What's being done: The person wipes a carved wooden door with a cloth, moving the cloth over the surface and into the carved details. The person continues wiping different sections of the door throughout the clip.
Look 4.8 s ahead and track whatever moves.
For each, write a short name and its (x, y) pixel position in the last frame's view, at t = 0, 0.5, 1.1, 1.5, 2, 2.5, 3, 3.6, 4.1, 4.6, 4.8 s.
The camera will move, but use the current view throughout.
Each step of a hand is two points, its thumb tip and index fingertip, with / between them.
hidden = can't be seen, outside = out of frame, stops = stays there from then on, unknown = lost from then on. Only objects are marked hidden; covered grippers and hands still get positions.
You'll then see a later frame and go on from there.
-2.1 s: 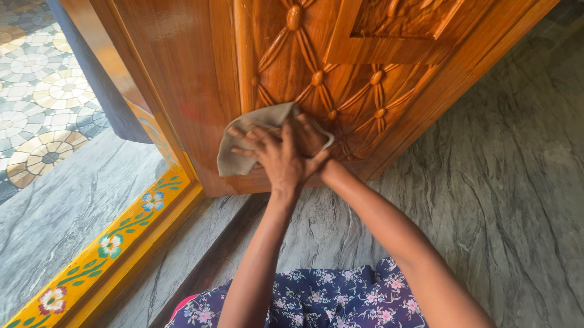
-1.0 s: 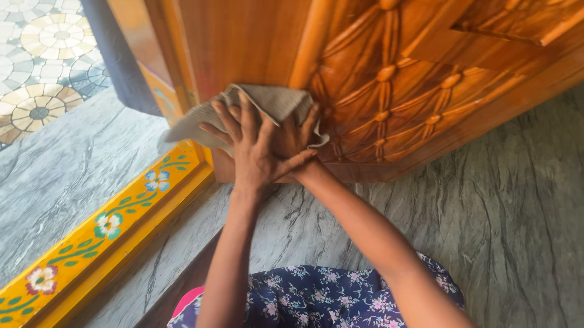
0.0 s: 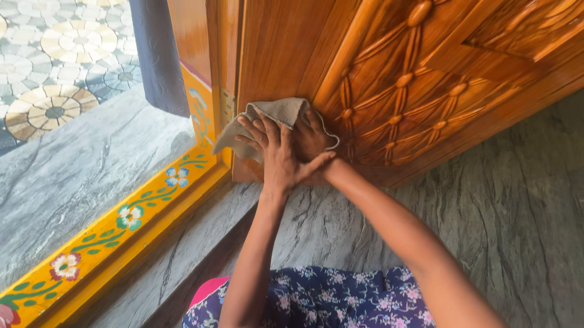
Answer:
grey-brown cloth: (276, 128) (272, 129) (313, 134) (341, 142) (376, 147) (410, 138) (433, 142) (415, 152) (394, 141) (373, 147) (352, 157)
left hand: (334, 156)/(286, 115) (322, 151)/(268, 119) (351, 162)/(317, 116) (353, 160)/(347, 135) (393, 166)/(388, 142) (432, 164)/(442, 132) (444, 169)/(473, 144) (426, 171)/(460, 166) (396, 168)/(422, 147) (371, 165)/(383, 134) (347, 178)/(346, 145)
right hand: (279, 135)/(270, 110) (261, 144)/(246, 119) (317, 143)/(326, 118) (344, 160)/(355, 139) (386, 162)/(394, 149) (390, 155)/(438, 147) (403, 157)/(445, 148) (381, 171)/(424, 160) (371, 171)/(405, 155) (377, 173)/(392, 152) (357, 187)/(373, 159)

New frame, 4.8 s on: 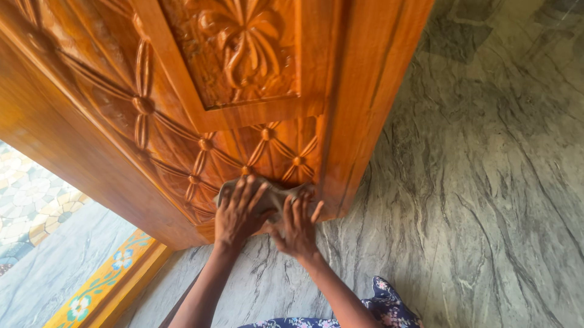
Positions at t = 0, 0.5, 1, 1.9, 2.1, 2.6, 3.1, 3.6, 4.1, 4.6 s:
grey-brown cloth: (266, 196) (250, 221) (210, 209) (162, 201) (175, 187) (165, 181) (142, 173) (143, 169) (122, 154) (152, 176)
left hand: (272, 217)/(261, 184) (246, 241)/(217, 218) (193, 224)/(154, 224) (197, 226)/(189, 210) (198, 203)/(176, 189) (190, 198)/(166, 182) (171, 181)/(145, 161) (186, 174)/(170, 159) (162, 174)/(125, 133) (159, 183)/(134, 165)
right hand: (272, 227)/(289, 192) (256, 239)/(274, 213) (223, 209)/(247, 186) (163, 193)/(135, 195) (147, 191)/(118, 193) (160, 172)/(142, 159) (167, 170)/(135, 165) (182, 168)/(170, 166) (121, 180)/(107, 136) (147, 184)/(134, 154)

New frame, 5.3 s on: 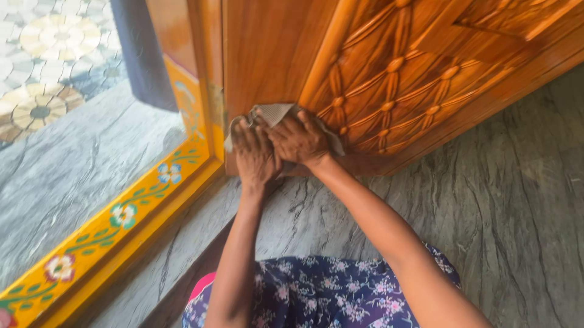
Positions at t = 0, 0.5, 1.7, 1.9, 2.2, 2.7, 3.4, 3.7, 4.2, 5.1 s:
grey-brown cloth: (281, 132) (282, 123) (275, 123) (274, 133) (272, 106) (297, 117) (321, 108) (314, 105) (331, 75) (345, 55)
left hand: (275, 143)/(257, 120) (280, 140)/(256, 121) (281, 141)/(246, 128) (280, 144)/(244, 131) (277, 129)/(240, 112) (300, 139)/(279, 115) (311, 135)/(320, 111) (318, 128)/(323, 103) (345, 101)/(362, 56) (371, 65)/(360, 1)
right hand: (268, 135)/(257, 110) (269, 129)/(258, 107) (251, 134)/(238, 113) (248, 143)/(229, 126) (257, 112)/(236, 88) (330, 94)/(310, 87) (323, 125)/(339, 99) (318, 121)/(330, 93) (343, 87)/(365, 46) (335, 56)/(368, 13)

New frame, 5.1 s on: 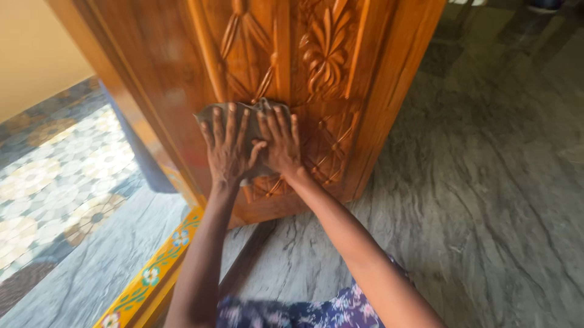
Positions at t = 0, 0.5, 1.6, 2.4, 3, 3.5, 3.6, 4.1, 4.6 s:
grey-brown cloth: (251, 137) (246, 136) (215, 120) (186, 84) (251, 146) (301, 155) (303, 162) (312, 160) (336, 148)
left hand: (266, 140)/(245, 107) (265, 136)/(245, 105) (231, 120)/(200, 82) (203, 93)/(169, 53) (256, 145)/(244, 123) (304, 162)/(293, 141) (311, 166)/(301, 143) (329, 167)/(333, 140) (352, 161)/(371, 133)
right hand: (249, 137)/(259, 107) (248, 136)/(257, 107) (221, 128)/(216, 98) (206, 101)/(200, 73) (263, 153)/(267, 130) (310, 168)/(317, 150) (315, 172)/(323, 152) (329, 171)/(341, 152) (325, 179)/(346, 159)

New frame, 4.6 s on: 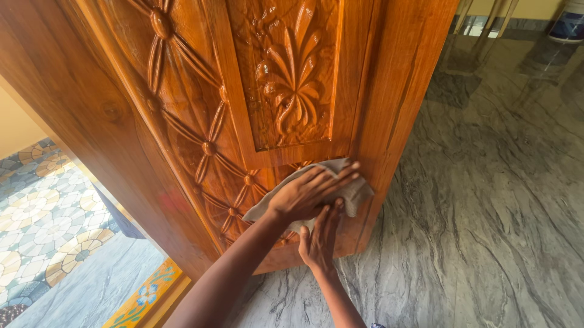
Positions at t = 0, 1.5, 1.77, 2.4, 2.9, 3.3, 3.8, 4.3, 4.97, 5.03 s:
grey-brown cloth: (315, 191) (285, 225) (306, 227) (312, 214) (271, 220) (252, 217) (242, 204) (214, 215) (219, 240) (221, 243)
left hand: (334, 207)/(352, 175) (287, 244)/(311, 222) (311, 240)/(336, 220) (311, 229)/(328, 209) (267, 236)/(261, 209) (255, 225)/(231, 205) (243, 222)/(215, 202) (249, 248)/(207, 216) (250, 253)/(203, 244) (252, 255)/(205, 249)
right hand: (304, 227)/(330, 203) (279, 250)/(296, 225) (302, 246)/(320, 221) (302, 237)/(326, 214) (272, 236)/(281, 213) (255, 227)/(256, 209) (229, 215)/(220, 197) (211, 228)/(184, 212) (216, 246)/(185, 239) (215, 241)/(185, 240)

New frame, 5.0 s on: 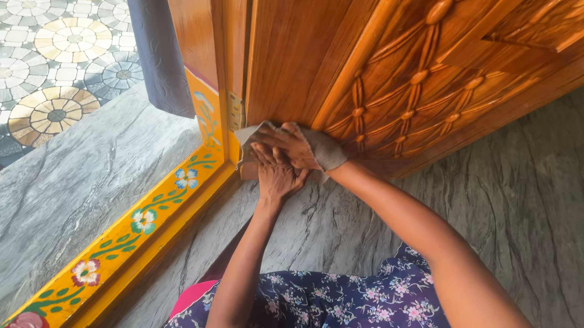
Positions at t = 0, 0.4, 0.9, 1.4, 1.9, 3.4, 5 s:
grey-brown cloth: (287, 149) (290, 149) (290, 146) (291, 146) (298, 131) (336, 28) (365, 16)
left hand: (309, 169)/(271, 150) (308, 167)/(272, 143) (319, 166)/(274, 141) (323, 168)/(278, 139) (319, 161)/(285, 128) (375, 48)/outside unknown
right hand: (280, 144)/(257, 135) (293, 120)/(264, 120) (287, 121)/(256, 122) (268, 142)/(244, 136) (289, 110)/(256, 111) (319, 26)/outside (346, 4)/outside

